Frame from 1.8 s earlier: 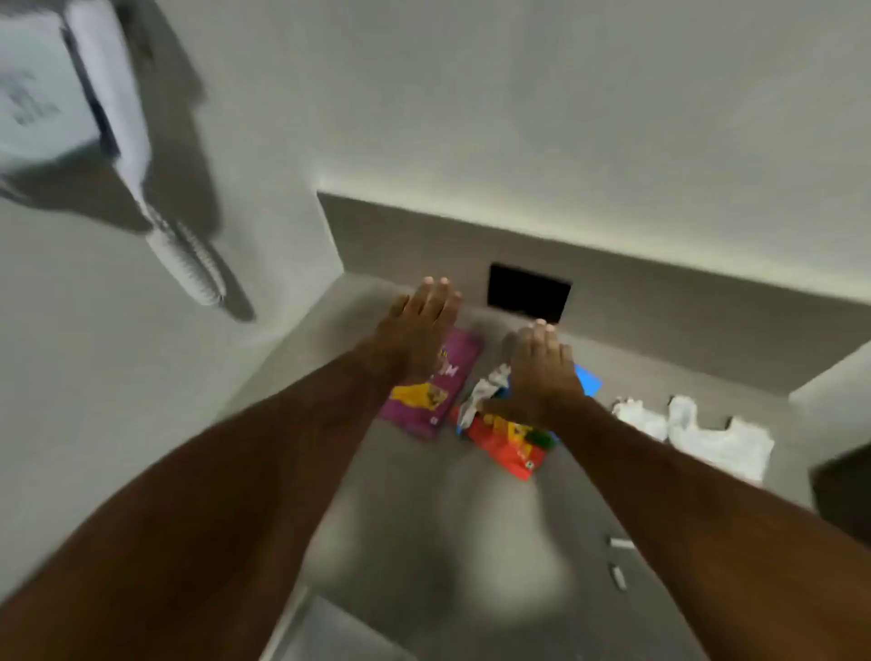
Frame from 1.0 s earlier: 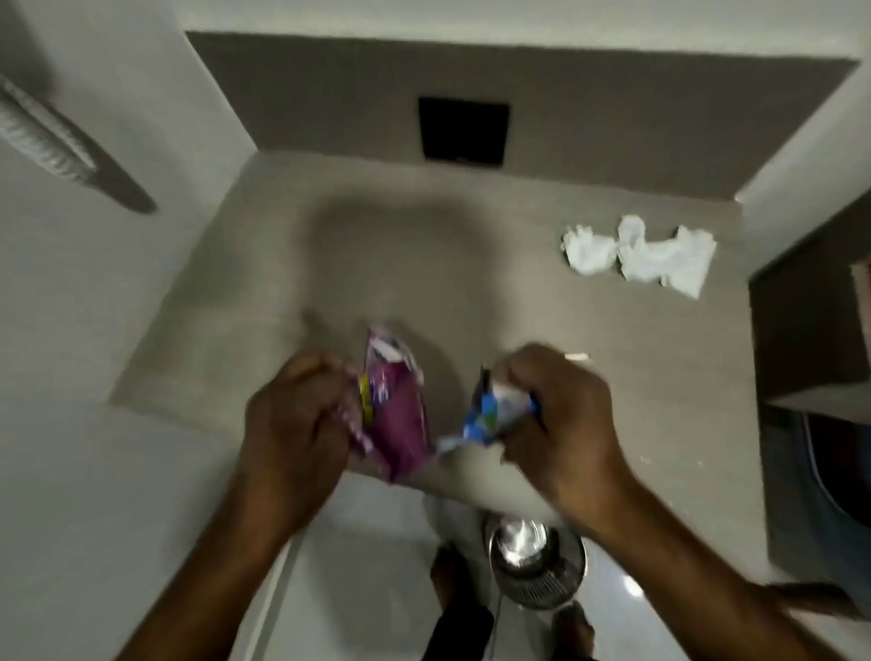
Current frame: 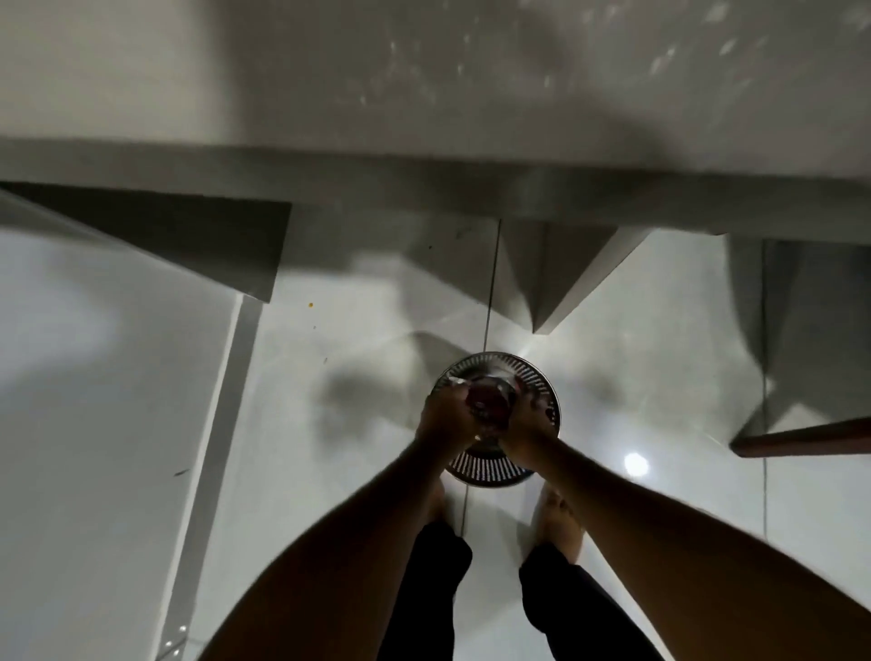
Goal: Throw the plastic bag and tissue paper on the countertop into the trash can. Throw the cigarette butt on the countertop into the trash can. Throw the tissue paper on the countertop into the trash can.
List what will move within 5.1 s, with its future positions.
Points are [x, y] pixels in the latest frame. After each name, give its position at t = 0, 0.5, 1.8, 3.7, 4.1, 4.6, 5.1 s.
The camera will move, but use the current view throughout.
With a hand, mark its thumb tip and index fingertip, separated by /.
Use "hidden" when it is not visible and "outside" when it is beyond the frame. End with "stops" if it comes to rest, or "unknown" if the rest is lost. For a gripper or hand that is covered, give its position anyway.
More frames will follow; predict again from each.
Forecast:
purple snack wrapper: [486, 403] hidden [462, 370] [462, 370] hidden hidden hidden
bunch of red and blue wrappers: [514, 391] hidden [494, 406] stops
white cigarette butt: outside outside [529, 407] hidden hidden hidden hidden
white cigarette butt: outside outside [473, 411] hidden hidden hidden hidden
small crumpled white tissue: outside outside hidden [462, 437] [474, 404] hidden hidden
large crumpled white tissue: outside outside hidden [517, 445] [514, 400] [478, 364] [478, 364]
left hand: [476, 411]/[474, 393] [156, 394]/[215, 377] [462, 414]/[465, 415] [448, 490]/[479, 457] [481, 416]/[488, 400] [257, 438]/[325, 334] unknown
right hand: [496, 430]/[527, 388] [309, 419]/[294, 358] [538, 413]/[530, 410] [541, 484]/[515, 452] [523, 418]/[519, 393] [406, 488]/[359, 342] unknown

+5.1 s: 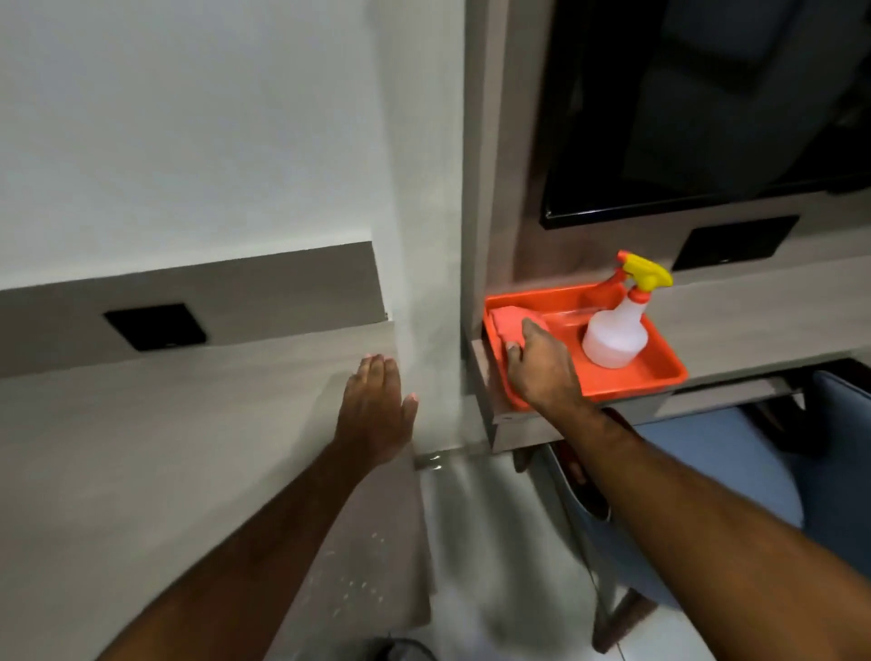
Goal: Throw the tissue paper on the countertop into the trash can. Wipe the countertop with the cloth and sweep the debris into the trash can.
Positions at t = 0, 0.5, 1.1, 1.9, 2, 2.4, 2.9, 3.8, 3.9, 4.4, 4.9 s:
coral red cloth: [514, 327] [511, 328] outside outside outside [358, 496] [238, 610] [140, 571] outside outside outside
metal mesh trash can: [406, 650] [406, 650] [406, 650] outside outside outside outside outside outside outside outside
left hand: [410, 396]/[386, 364] [411, 404]/[385, 376] outside outside outside outside outside outside outside outside outside
right hand: [517, 347]/[522, 343] [521, 340]/[529, 333] [460, 660]/[466, 653] outside outside [357, 543]/[333, 516] [263, 610]/[241, 576] [112, 622]/[124, 600] outside outside outside

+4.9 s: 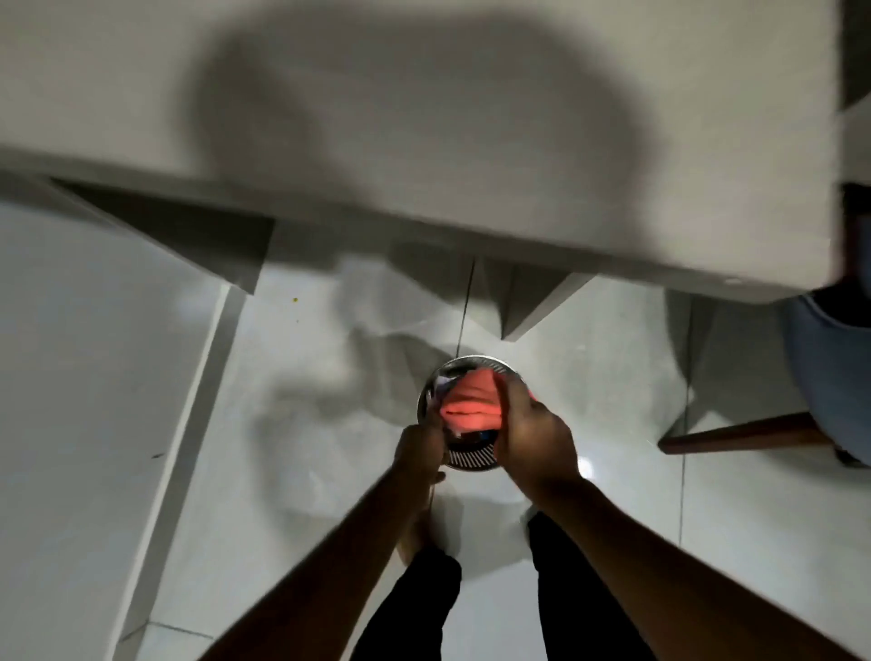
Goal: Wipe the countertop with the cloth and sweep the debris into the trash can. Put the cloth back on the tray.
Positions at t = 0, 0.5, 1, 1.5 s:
coral red cloth: [476, 402] hidden hidden outside
metal mesh trash can: [471, 414] [459, 389] [459, 389] hidden

